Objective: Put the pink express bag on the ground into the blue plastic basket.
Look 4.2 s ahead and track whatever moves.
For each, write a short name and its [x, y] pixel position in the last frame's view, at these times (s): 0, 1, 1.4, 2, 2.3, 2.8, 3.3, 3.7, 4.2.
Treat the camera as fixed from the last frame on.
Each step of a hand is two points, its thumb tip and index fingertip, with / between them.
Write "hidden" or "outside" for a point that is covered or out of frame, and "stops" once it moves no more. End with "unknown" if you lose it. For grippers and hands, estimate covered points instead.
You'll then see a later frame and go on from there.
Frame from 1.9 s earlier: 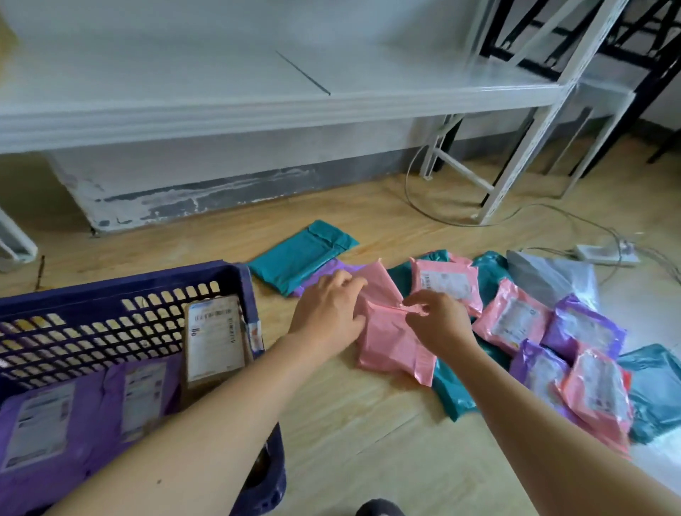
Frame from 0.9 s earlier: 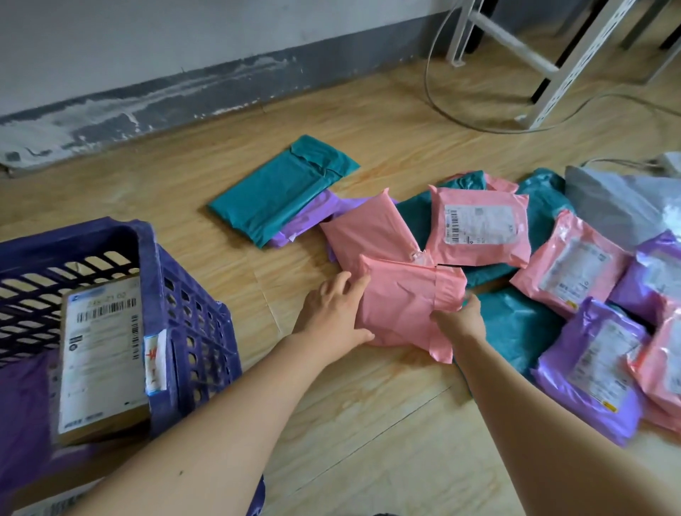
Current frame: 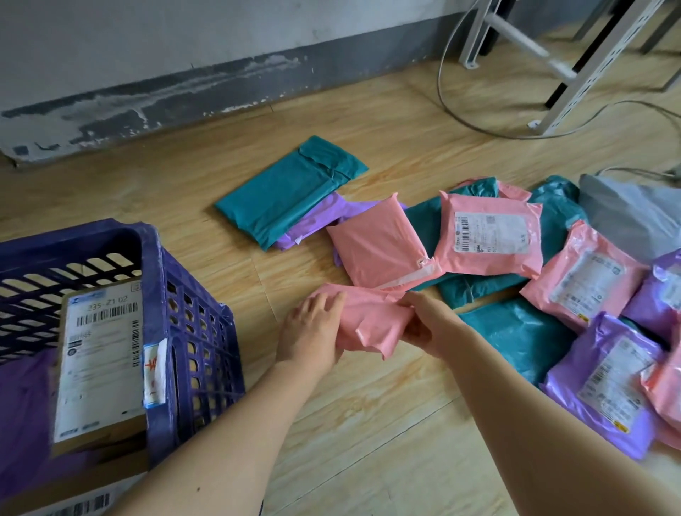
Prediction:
pink express bag: [364, 317] [331, 261] [312, 275] [310, 247] [286, 224] [22, 209] outside outside outside
pink express bag: [381, 247] [381, 247] [365, 246] [364, 275] [383, 259] outside hidden hidden outside
left hand: [336, 335]/[344, 286] [315, 268]/[304, 266] [301, 258]/[255, 235] [278, 248]/[300, 233] [233, 237]/[264, 205] outside unknown
right hand: [395, 302]/[389, 302] [410, 282]/[401, 261] [407, 274]/[398, 248] [390, 285]/[371, 282] [397, 273]/[377, 263] [348, 184]/[370, 207] unknown

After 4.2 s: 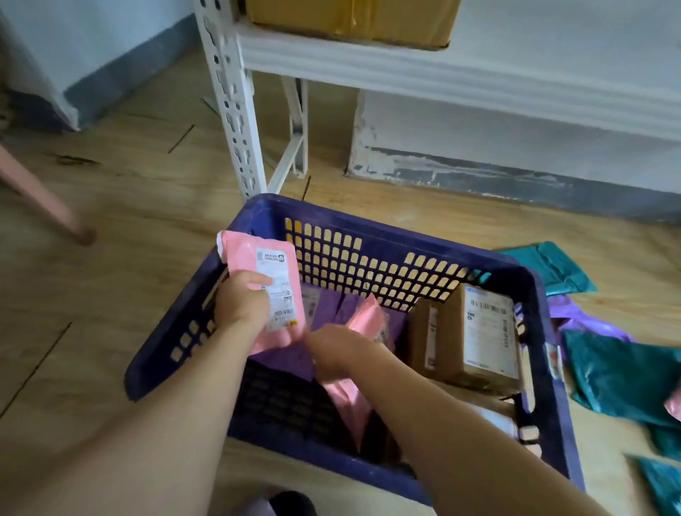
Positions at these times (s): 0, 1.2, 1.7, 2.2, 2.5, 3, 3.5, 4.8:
pink express bag: [266, 289] [281, 305] [288, 287] [313, 291] [312, 338] [278, 374] [278, 380] hidden
pink express bag: [356, 372] [339, 399] stops
left hand: [248, 296]/[268, 280] [262, 307]/[281, 293] [275, 280]/[277, 272] [265, 290]/[272, 283] [302, 308]/[306, 281] [259, 348]/[251, 329] [290, 354]/[319, 329] [498, 342]/[497, 318]
right hand: [320, 367]/[309, 352] [353, 352]/[349, 349] [323, 311]/[322, 341] [341, 317]/[351, 304] [325, 290]/[334, 286] [343, 341]/[342, 340] [349, 358]/[339, 353] [578, 356]/[523, 333]

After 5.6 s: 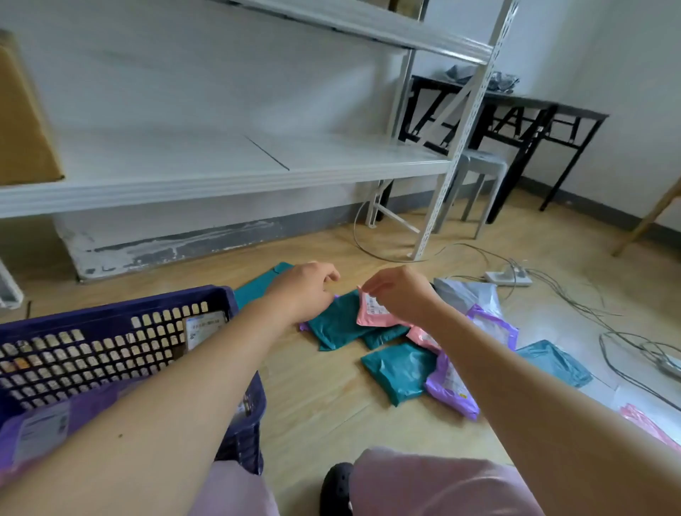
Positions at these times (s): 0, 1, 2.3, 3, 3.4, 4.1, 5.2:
purple express bag: [452, 385] [452, 385] [426, 363] [422, 355] [425, 353] [396, 329] [215, 293]
coral pink express bag: [499, 368] [499, 368] [499, 368] [501, 371] [501, 371] [435, 349] [299, 301]
left hand: [331, 288]/[339, 273] [432, 335]/[439, 319] [428, 369]/[445, 343] [421, 355]/[412, 355] [423, 350]/[413, 352] [394, 328]/[386, 329] [214, 282]/[200, 291]
right hand: [389, 290]/[363, 291] [483, 356]/[471, 350] [448, 383]/[447, 379] [475, 379]/[475, 384] [480, 380]/[483, 378] [452, 360]/[455, 360] [323, 254]/[326, 259]

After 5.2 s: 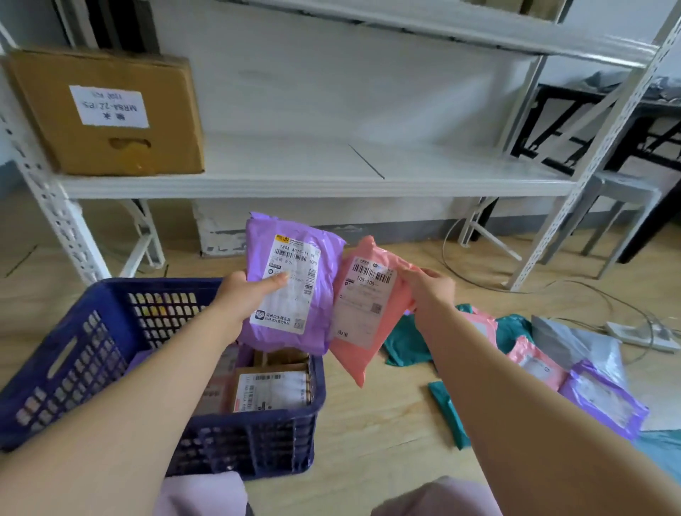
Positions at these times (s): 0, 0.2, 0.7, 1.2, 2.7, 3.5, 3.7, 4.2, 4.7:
purple express bag: [289, 283] [244, 277] [151, 314] [144, 344] [155, 380] [149, 372] stops
coral pink express bag: [365, 305] [312, 296] [216, 314] [195, 345] [205, 359] [210, 361] stops
left hand: [290, 273]/[278, 280] [236, 265]/[226, 272] [139, 306]/[135, 308] [135, 329]/[128, 334] [148, 390]/[170, 359] [155, 384]/[173, 353] [169, 368]/[184, 341] [280, 289]/[289, 276] [362, 308]/[371, 301]
right hand: [396, 262]/[399, 269] [339, 250]/[344, 258] [241, 278]/[244, 278] [225, 307]/[213, 311] [200, 388]/[194, 362] [213, 357]/[199, 340] [225, 334]/[213, 326] [319, 297]/[311, 289] [400, 330]/[392, 326]

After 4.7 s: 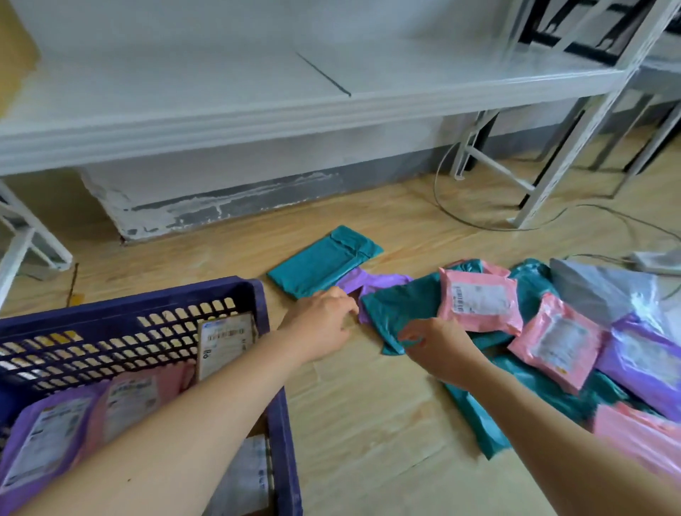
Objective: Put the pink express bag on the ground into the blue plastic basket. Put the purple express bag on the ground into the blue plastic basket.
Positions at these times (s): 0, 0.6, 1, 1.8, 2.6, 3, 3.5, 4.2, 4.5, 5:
light purple express bag: [349, 282] [349, 282] [349, 282] [356, 289] [347, 269] [342, 282] [249, 292] [158, 351] [187, 312] [282, 309]
light purple express bag: [383, 285] [383, 285] [383, 285] [385, 290] [359, 326] [325, 375] stops
left hand: [348, 323]/[361, 305] [341, 308]/[346, 293] [342, 322]/[342, 302] [341, 302]/[346, 300] [327, 298]/[345, 288] [288, 308]/[312, 296] [171, 344]/[174, 313] [90, 318]/[88, 323] [105, 297]/[114, 312] [236, 299]/[238, 304]
right hand: [410, 347]/[396, 338] [375, 304]/[367, 304] [360, 299]/[353, 295] [351, 310]/[359, 294] [368, 324]/[368, 312] [357, 320]/[362, 282] [289, 348]/[289, 342] [211, 292]/[195, 261] [308, 330]/[294, 312] [329, 368]/[340, 356]

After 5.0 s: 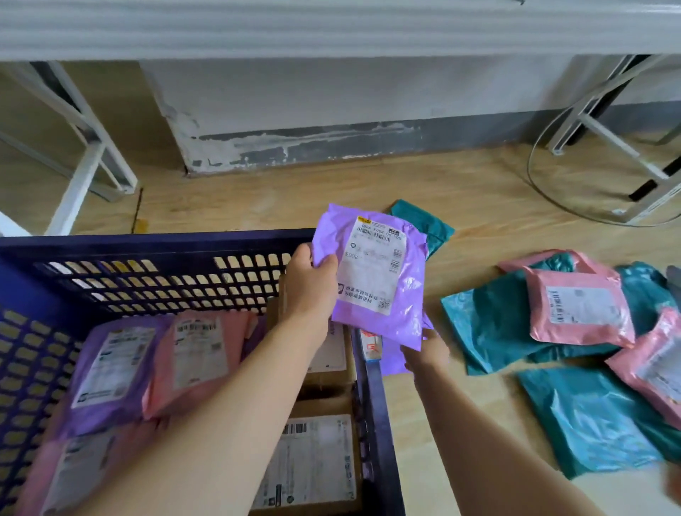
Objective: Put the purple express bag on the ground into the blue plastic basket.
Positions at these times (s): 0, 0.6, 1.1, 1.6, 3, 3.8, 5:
light purple express bag: [370, 273] [361, 276] [268, 282] outside [61, 456] [65, 490] [46, 506]
light purple express bag: [400, 349] [410, 329] [439, 322] [178, 363] [156, 445] [161, 469] [148, 471]
left hand: [329, 254]/[332, 261] [317, 263]/[324, 261] [208, 256]/[209, 247] outside [52, 434]/[73, 361] [114, 426]/[120, 367] [79, 435]/[105, 361]
right hand: [403, 346]/[411, 333] [435, 347]/[429, 329] [497, 257]/[475, 239] [324, 215]/[334, 194] [177, 388]/[177, 336] [179, 412]/[148, 376] [171, 402]/[150, 369]

